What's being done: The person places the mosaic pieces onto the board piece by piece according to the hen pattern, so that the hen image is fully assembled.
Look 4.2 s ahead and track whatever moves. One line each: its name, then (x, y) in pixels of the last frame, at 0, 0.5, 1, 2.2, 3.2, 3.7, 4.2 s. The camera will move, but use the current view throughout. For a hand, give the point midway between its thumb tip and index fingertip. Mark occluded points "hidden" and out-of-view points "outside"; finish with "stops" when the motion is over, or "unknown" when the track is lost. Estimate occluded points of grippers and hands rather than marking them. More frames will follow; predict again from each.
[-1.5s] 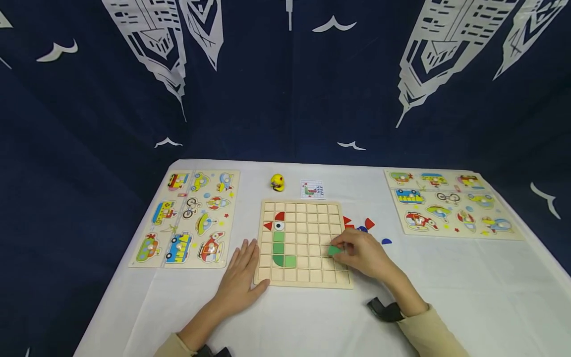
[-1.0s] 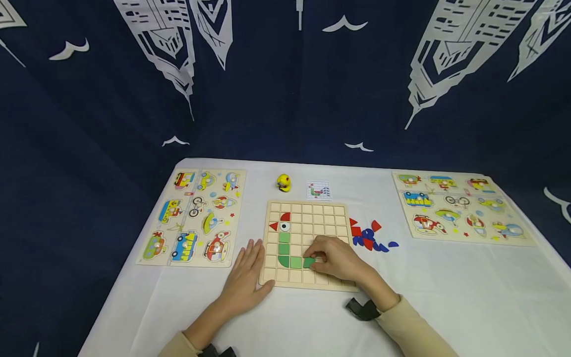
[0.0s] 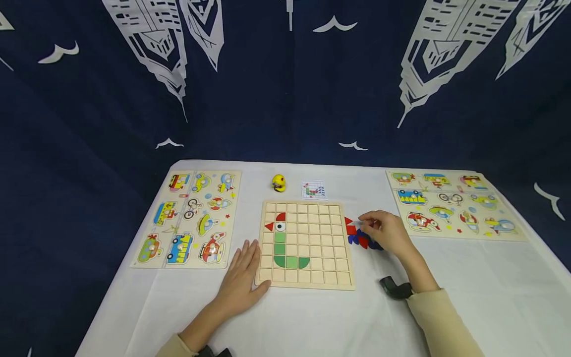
red triangle piece: (348, 221) (348, 221) (349, 224) (293, 273) (291, 277) stops
right hand: (366, 224) (355, 220) (355, 224) (300, 276) (309, 266) (374, 226) (381, 226)

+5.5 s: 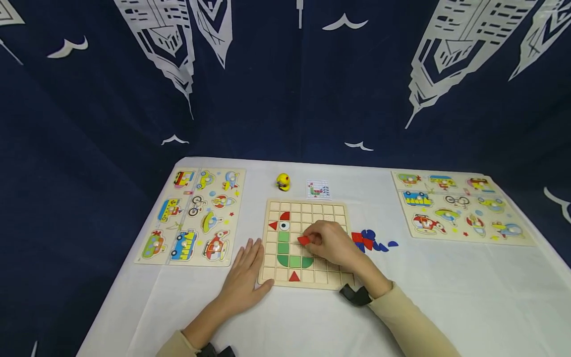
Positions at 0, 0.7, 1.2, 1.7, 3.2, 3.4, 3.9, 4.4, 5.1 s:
red quarter-circle piece: (303, 240) (296, 248) stops
red square piece: (357, 237) (357, 237) (357, 237) (356, 236) (358, 239) (358, 239) (360, 238) (358, 241) (345, 235)
right hand: (314, 242) (303, 250) (308, 248) (360, 236) (368, 239) (367, 239) (368, 241) (369, 242) (354, 240)

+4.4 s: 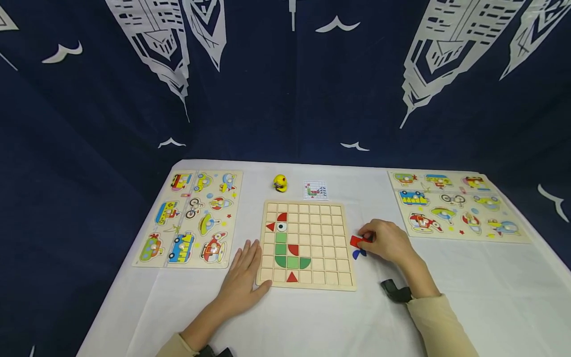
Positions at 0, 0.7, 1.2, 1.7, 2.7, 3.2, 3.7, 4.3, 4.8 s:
red square piece: (355, 241) (342, 235) (305, 250) stops
red quarter-circle piece: (366, 243) (366, 243) (366, 243) (366, 243) (368, 244) (364, 241) (335, 246) (318, 251) (316, 250)
right hand: (365, 241) (350, 240) (315, 252) (313, 252) (377, 248) (373, 244) (344, 249) (325, 250) (326, 249)

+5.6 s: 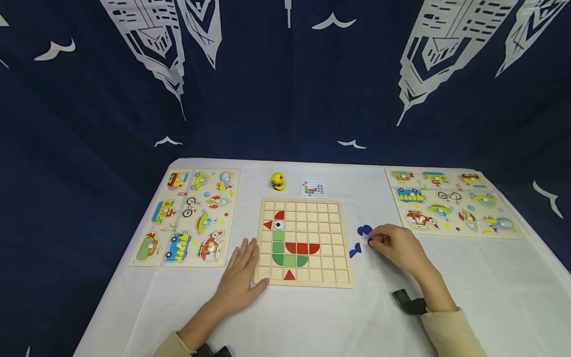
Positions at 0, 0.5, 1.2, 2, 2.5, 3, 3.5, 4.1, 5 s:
blue semicircle piece: (360, 231) (360, 231) (360, 231) (356, 226) (355, 223) (336, 228) (315, 237) stops
right hand: (376, 241) (382, 241) (370, 235) (364, 227) (361, 225) (343, 229) (321, 237) (336, 232) (369, 223)

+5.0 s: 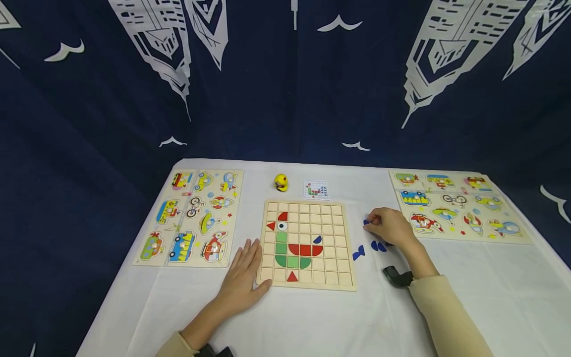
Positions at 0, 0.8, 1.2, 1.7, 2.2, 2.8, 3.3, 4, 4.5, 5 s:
blue semicircle piece: (367, 221) (334, 226) (327, 231) stops
blue semicircle piece: (375, 227) (375, 227) (375, 227) (375, 227) (375, 227) (376, 229) (372, 228) (340, 228) stops
right hand: (373, 225) (340, 227) (333, 230) (360, 224) (383, 226) (381, 230) (377, 229) (347, 231) (362, 234) (371, 251)

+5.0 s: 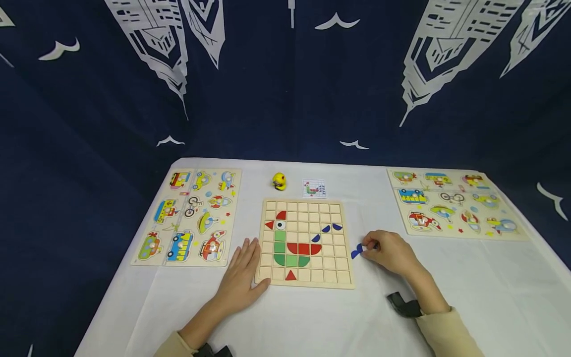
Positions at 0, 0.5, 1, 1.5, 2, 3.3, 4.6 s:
blue semicircle piece: (360, 248) (357, 246) (356, 243) (336, 238) (327, 240) stops
blue semicircle piece: (354, 254) (354, 254) (354, 254) (354, 254) (354, 254) (355, 250) (353, 236)
right hand: (369, 250) (367, 248) (363, 245) (342, 239) (336, 238) (362, 251) (360, 239)

